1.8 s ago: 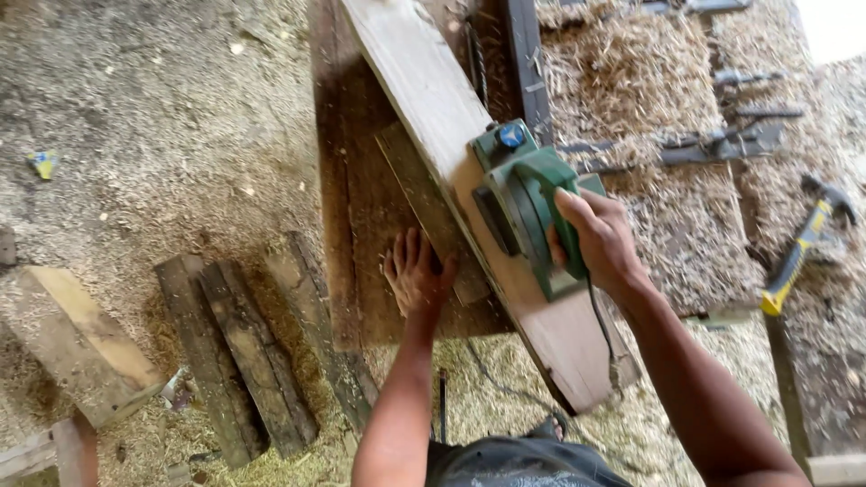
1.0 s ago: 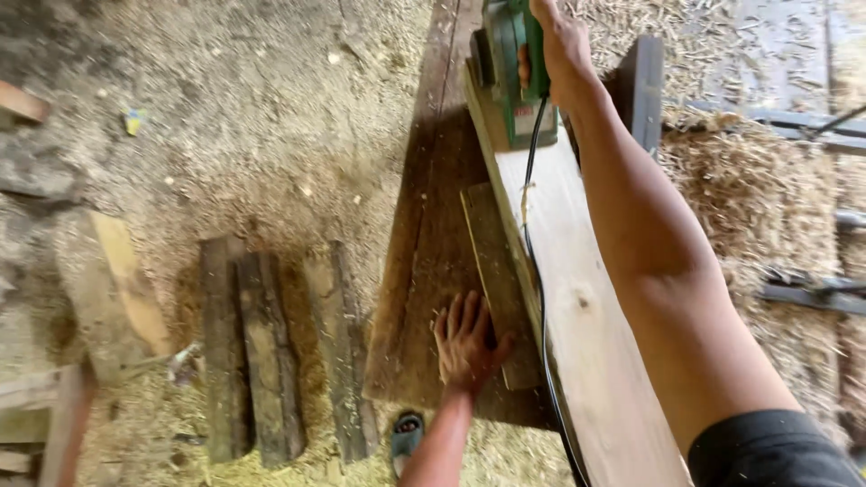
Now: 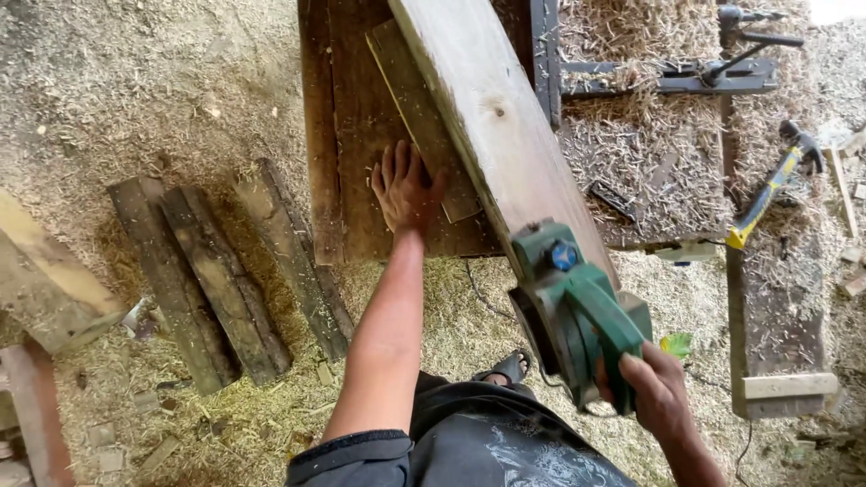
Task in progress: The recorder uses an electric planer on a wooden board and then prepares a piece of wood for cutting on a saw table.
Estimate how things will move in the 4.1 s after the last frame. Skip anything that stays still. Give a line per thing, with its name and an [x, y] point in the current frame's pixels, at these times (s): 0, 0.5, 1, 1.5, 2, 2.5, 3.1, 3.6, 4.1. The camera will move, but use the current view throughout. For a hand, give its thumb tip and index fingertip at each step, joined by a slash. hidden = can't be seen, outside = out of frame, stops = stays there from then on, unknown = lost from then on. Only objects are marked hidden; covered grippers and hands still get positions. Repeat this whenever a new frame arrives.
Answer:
green electric planer: [579, 319] [436, 51] outside [498, 159] [618, 354] [535, 87] outside [474, 107] [647, 467]
right hand: [632, 357]/[605, 354] [490, 52]/[481, 84] outside [535, 167]/[527, 193] [667, 396]/[646, 400] [573, 90]/[554, 111] outside [523, 106]/[516, 145] [695, 478]/[667, 479]

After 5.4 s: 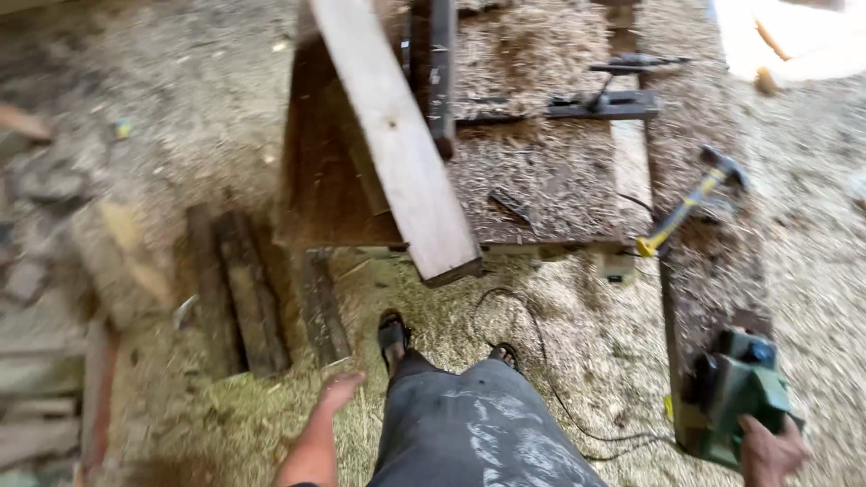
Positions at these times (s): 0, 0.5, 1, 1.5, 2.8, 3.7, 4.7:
green electric planer: [732, 402] [750, 398] [749, 384] [770, 386] stops
thick wooden board with one planed face: [392, 124] [392, 124] [392, 124] [431, 134] [416, 134] [394, 159] [386, 158]
short thin wooden slat: [365, 149] [365, 149] [365, 149] [382, 147] [312, 120] stops
left hand: [364, 362]/[356, 363] [426, 352]/[412, 347] [393, 285]/[372, 260] [429, 220]/[405, 171] [367, 245]/[389, 240] [414, 196]/[372, 150] [415, 191]/[390, 148]
right hand: [744, 414]/[768, 412] [765, 421]/[782, 411] [752, 367]/[770, 363] [514, 268]/[527, 262] [431, 267]/[399, 289] [511, 333]/[497, 337] [585, 305]/[574, 305]

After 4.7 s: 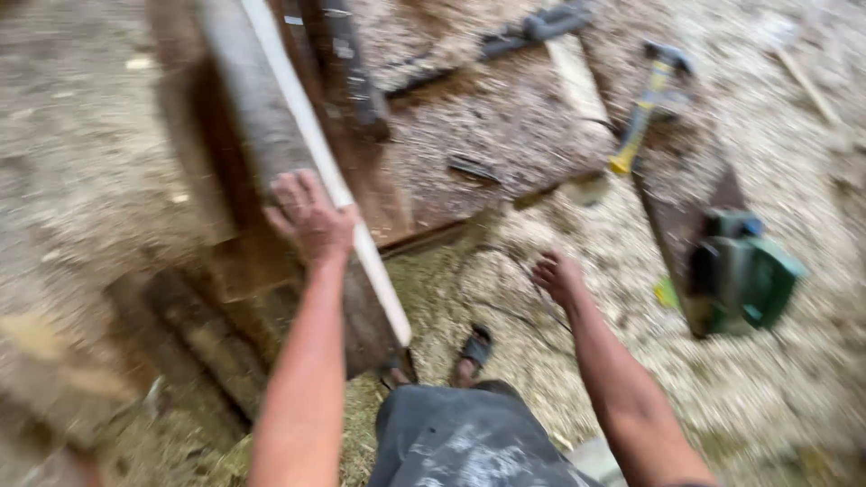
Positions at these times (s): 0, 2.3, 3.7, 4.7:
thick wooden board with one planed face: [300, 169] [328, 205] [402, 306] [407, 279]
left hand: [347, 204]/[299, 168] [360, 216]/[308, 192] [380, 261]/[329, 231] [380, 206]/[333, 190]
right hand: [556, 247]/[545, 250] [463, 293]/[433, 295] [500, 457]/[476, 445] [507, 436]/[489, 422]

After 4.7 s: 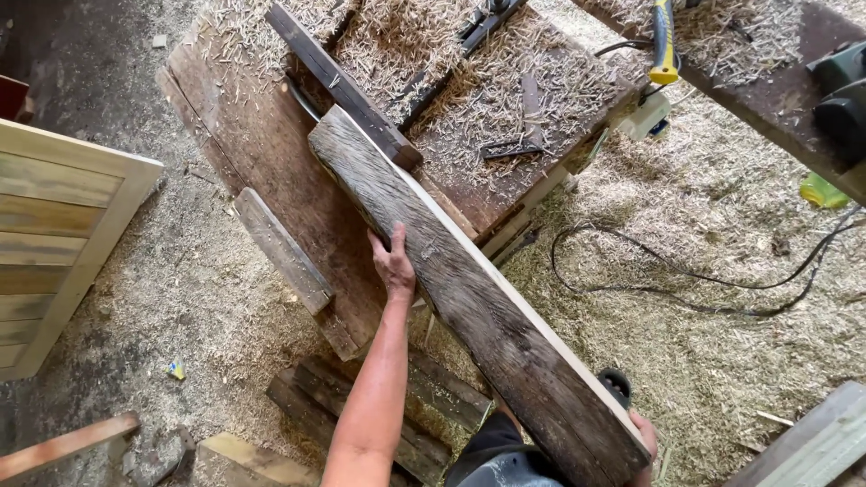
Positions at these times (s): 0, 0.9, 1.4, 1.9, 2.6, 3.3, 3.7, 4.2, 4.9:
thick wooden board with one planed face: [460, 284] [448, 260] [420, 249] [415, 252] [393, 194] [373, 159] [370, 149] [373, 136] [381, 144]
left hand: [396, 223]/[366, 232] [376, 189]/[355, 201] [400, 215]/[362, 220] [392, 223]/[360, 222] [362, 181]/[341, 181] [338, 152]/[322, 151] [325, 137]/[312, 138] [334, 122]/[321, 125] [415, 197]/[397, 186]
right hand: [638, 412]/[612, 403] [608, 359]/[571, 358] [548, 354]/[549, 329] [532, 351]/[534, 329] [507, 295]/[509, 277] [476, 248]/[478, 232] [459, 227]/[463, 208] [450, 191]/[445, 173] [441, 155]/[438, 143]

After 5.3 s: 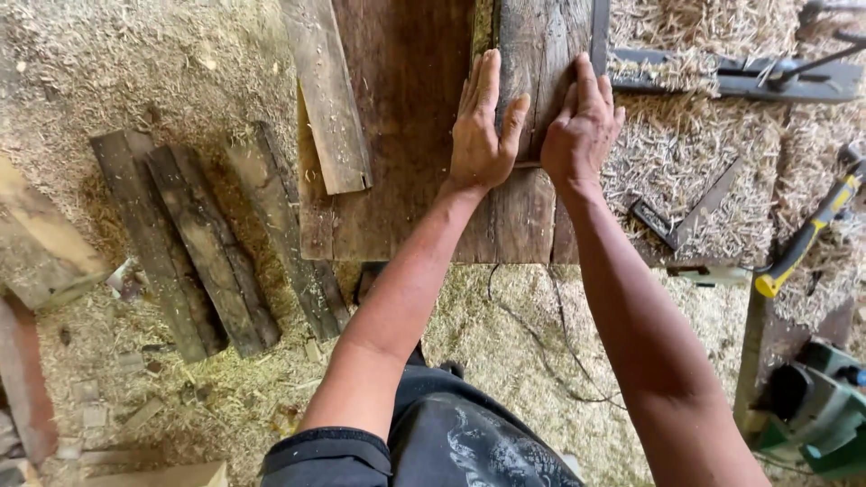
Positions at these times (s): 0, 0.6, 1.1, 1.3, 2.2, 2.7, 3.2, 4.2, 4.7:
thick wooden board with one planed face: [539, 34] [544, 35] [532, 10] outside outside outside outside outside outside
short thin wooden slat: [326, 81] [326, 81] [326, 81] [326, 81] [326, 81] [326, 81] [326, 81] [326, 81] [281, 112]
left hand: [519, 95]/[489, 47] [522, 56]/[489, 10] [521, 25]/outside [515, 14]/outside outside outside outside outside [368, 179]/[290, 143]
right hand: [580, 86]/[584, 54] [586, 41]/[596, 7] [585, 19]/outside [579, 5]/outside outside outside outside outside [370, 96]/[433, 33]

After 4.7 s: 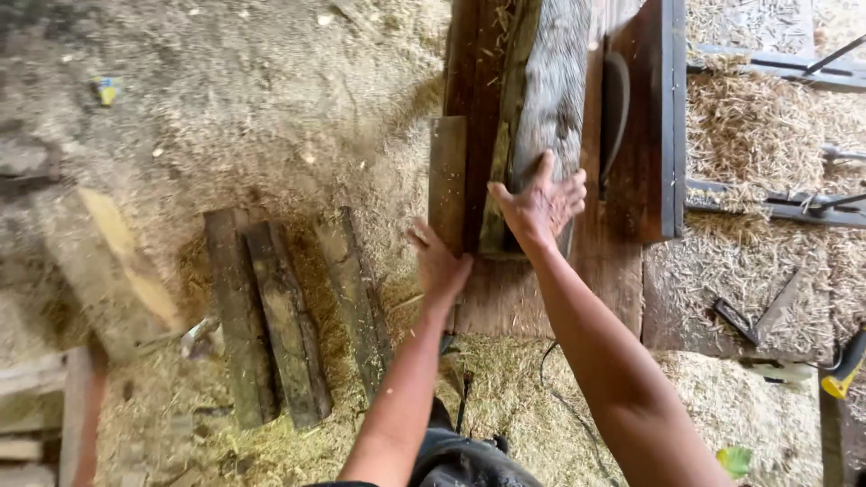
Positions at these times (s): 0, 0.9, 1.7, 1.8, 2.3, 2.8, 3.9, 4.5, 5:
thick wooden board with one planed face: [544, 88] [604, 237] [604, 237] [604, 237] [576, 230] [597, 231] [499, 263] [505, 237] [489, 283]
short thin wooden slat: [447, 196] outside outside [854, 460] stops
left hand: [477, 253]/[413, 216] [530, 475]/[559, 453] [442, 377]/[431, 347] [455, 381]/[443, 350] [544, 344]/[484, 279] [564, 332]/[502, 267] [424, 261]/[423, 252] [294, 36]/[286, 50] [217, 196]/[230, 193]
right hand: [495, 187]/[558, 146] [604, 481]/[611, 470] outside/[770, 479] [748, 468]/[729, 453] [580, 365]/[512, 347] [594, 377]/[569, 346] [605, 418]/[642, 395] [667, 419]/[660, 405] [672, 350]/[671, 343]

